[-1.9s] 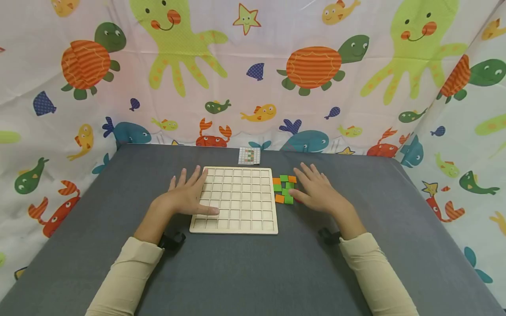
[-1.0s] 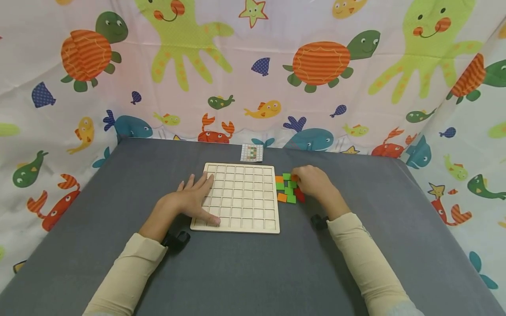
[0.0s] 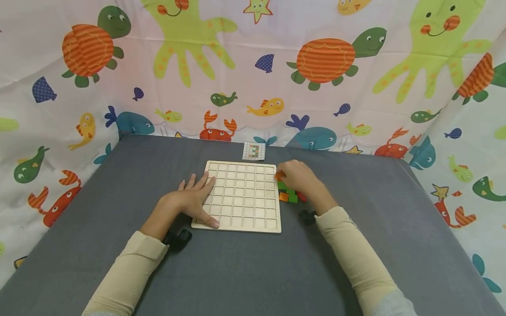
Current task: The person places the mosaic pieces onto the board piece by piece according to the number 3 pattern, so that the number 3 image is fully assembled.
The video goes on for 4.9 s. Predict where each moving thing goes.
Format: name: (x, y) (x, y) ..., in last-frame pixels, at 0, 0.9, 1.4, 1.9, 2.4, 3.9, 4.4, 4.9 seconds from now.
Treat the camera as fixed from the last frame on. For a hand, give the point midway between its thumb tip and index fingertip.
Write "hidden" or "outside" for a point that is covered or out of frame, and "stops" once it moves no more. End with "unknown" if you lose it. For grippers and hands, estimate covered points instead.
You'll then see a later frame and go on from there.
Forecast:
orange square tile: (280, 176) (257, 176) (250, 175) (244, 175) (235, 174) stops
right hand: (281, 177) (258, 178) (252, 178) (247, 176) (238, 176) (238, 191) (267, 181) (287, 186)

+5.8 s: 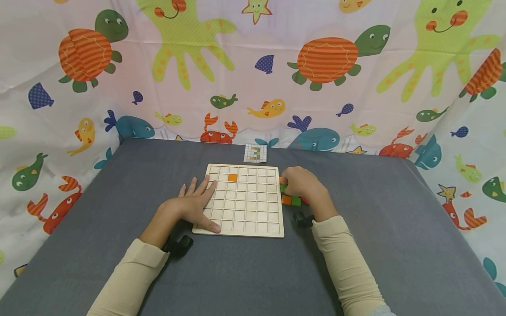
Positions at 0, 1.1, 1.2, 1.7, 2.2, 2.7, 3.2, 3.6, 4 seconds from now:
green square tile: (283, 188) (282, 185) (279, 183) (269, 180) (260, 179) (255, 178) (248, 178) (243, 178) (242, 178)
right hand: (291, 187) (291, 184) (287, 185) (273, 184) (265, 181) (261, 181) (255, 179) (251, 179) (246, 180)

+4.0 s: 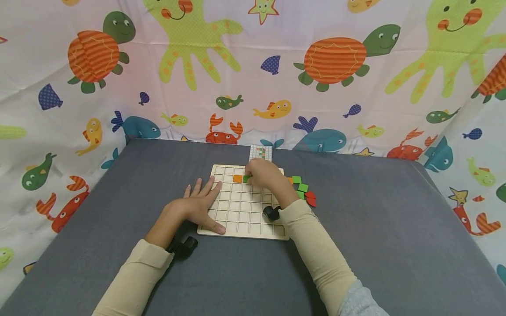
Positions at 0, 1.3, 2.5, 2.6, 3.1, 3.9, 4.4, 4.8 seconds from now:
red quarter-circle tile: (311, 195) (311, 195) (309, 181) (309, 181) (307, 179) (285, 176) (274, 179) (267, 179)
right hand: (251, 182) (296, 187) (312, 179) (311, 179) (309, 179) (285, 179) (272, 180) (268, 181)

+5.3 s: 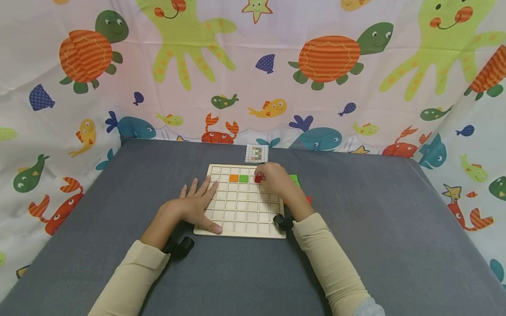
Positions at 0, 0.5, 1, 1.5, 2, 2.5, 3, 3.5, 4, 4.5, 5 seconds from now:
green square tile: (294, 177) (294, 177) (294, 177) (293, 178) (292, 179) (293, 177) (292, 178) (288, 178) (281, 182) (273, 184) (263, 186)
right hand: (262, 177) (258, 177) (255, 180) (274, 174) (294, 177) (292, 176) (294, 177) (289, 180) (283, 184) (273, 185) (264, 188)

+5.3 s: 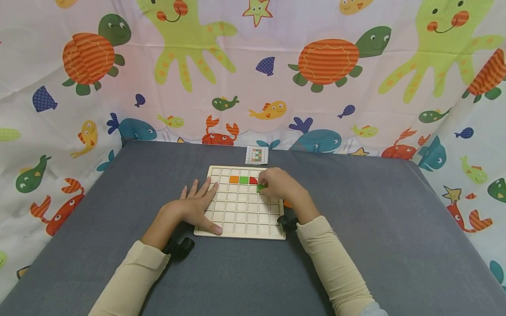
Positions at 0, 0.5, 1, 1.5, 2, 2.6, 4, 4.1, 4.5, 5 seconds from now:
orange square tile: (285, 181) (285, 181) (285, 181) (285, 181) (285, 181) (286, 182) (268, 192) (266, 193) (257, 196) (252, 195)
right hand: (262, 189) (263, 190) (262, 189) (261, 183) (287, 180) (289, 182) (272, 194) (270, 194) (260, 197) (257, 195)

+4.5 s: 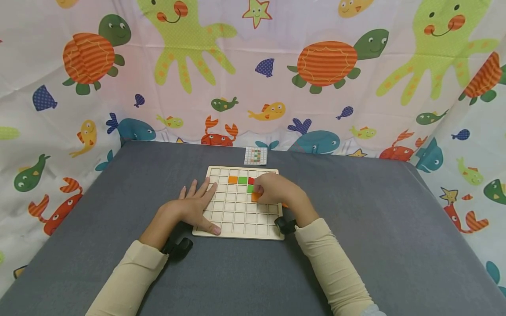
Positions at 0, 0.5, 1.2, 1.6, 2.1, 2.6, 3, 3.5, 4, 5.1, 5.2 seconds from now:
green square tile: (296, 190) (296, 190) (296, 190) hidden hidden hidden (277, 185) (267, 189) (253, 192) (240, 198) (240, 198)
right hand: (259, 197) (255, 196) (256, 199) (286, 188) (298, 187) (293, 189) (282, 187) (269, 190) (257, 194) (244, 197) (244, 197)

